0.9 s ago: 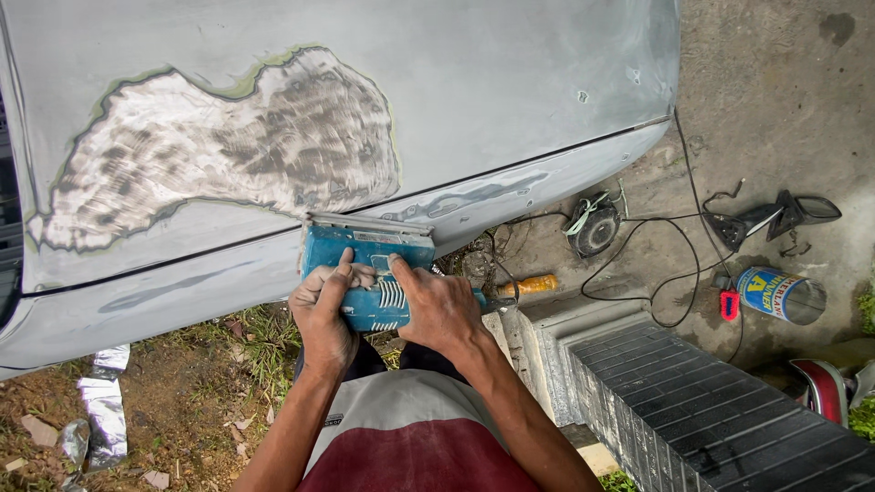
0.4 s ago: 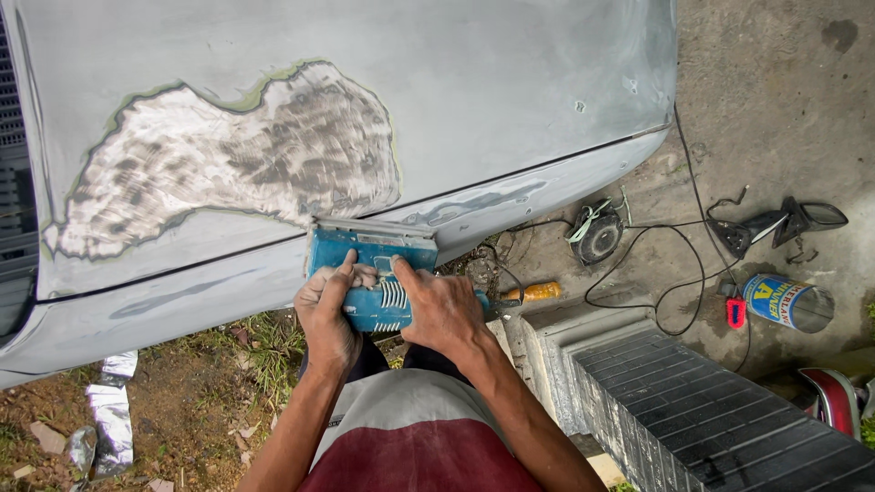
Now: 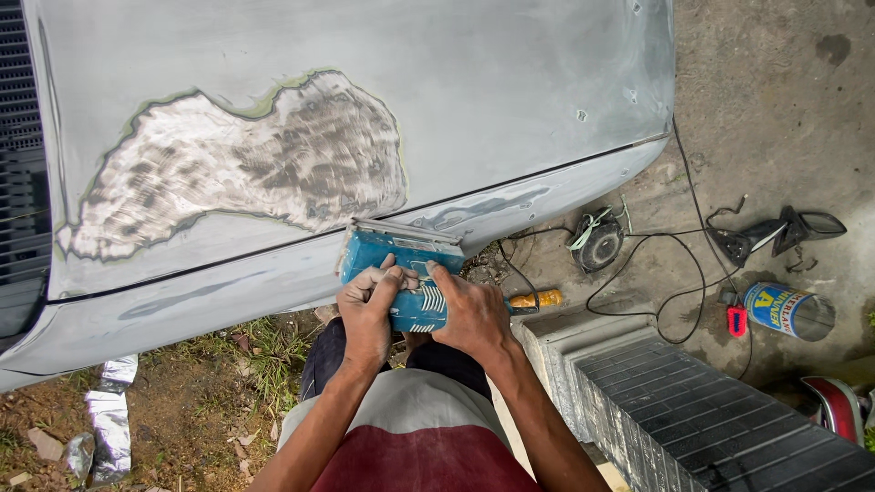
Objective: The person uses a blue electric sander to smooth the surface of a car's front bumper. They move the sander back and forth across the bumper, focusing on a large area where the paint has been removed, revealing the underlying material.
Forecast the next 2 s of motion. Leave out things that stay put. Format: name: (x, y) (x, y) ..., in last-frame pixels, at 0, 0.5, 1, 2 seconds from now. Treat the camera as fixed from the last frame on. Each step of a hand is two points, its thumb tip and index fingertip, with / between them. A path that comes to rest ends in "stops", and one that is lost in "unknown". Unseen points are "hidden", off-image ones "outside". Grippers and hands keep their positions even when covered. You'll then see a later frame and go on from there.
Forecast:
blue electric sander: (402, 275) (380, 301) (389, 305) (269, 323)
left hand: (399, 269)/(404, 290) (371, 304)/(376, 322) (380, 311)/(388, 327) (248, 327)/(243, 354)
right hand: (441, 320)/(422, 265) (423, 338)/(399, 287) (440, 341)/(406, 292) (314, 367)/(326, 312)

